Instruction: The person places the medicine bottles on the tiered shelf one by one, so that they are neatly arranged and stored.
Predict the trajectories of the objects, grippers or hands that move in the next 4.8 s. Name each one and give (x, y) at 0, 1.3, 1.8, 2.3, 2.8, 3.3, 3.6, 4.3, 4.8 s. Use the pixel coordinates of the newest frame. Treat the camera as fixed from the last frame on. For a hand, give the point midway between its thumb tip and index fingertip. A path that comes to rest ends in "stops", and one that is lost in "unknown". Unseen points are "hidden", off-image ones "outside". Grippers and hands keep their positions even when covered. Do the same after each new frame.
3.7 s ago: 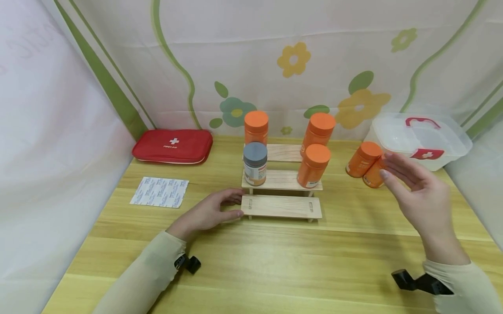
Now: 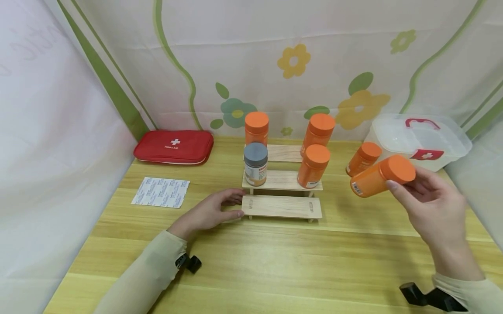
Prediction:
orange medicine bottle: (382, 176) (307, 188) (281, 190) (264, 192) (255, 192) stops
right hand: (398, 177) (319, 191) (289, 192) (267, 193) (256, 192) (256, 191) (263, 192) (311, 194) (363, 177)

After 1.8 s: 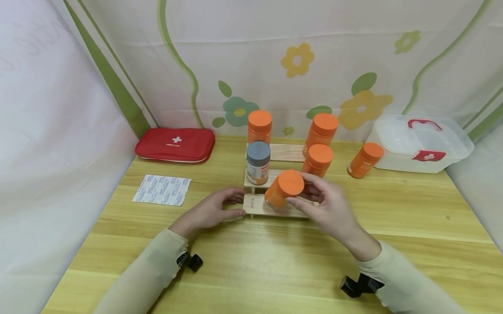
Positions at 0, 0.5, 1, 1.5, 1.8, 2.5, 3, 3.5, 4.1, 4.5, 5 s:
orange medicine bottle: (284, 189) (266, 191) (257, 191) stops
right hand: (291, 191) (270, 192) (259, 191) (259, 190) (266, 191) (314, 193) (366, 177) (384, 161) (381, 154) (373, 151) (374, 152)

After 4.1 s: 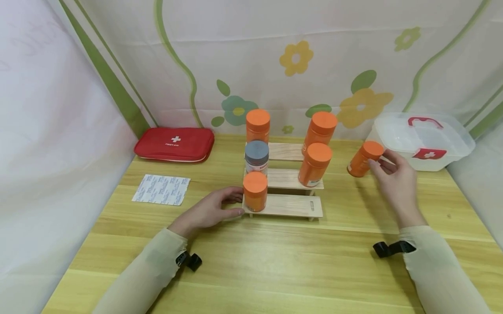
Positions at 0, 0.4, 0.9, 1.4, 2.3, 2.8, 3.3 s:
orange medicine bottle: (365, 159) (365, 159) (365, 159) (367, 160) (370, 174) (349, 185) hidden
right hand: (380, 153) (372, 150) (373, 150) (378, 153) (386, 173) (362, 185) unknown

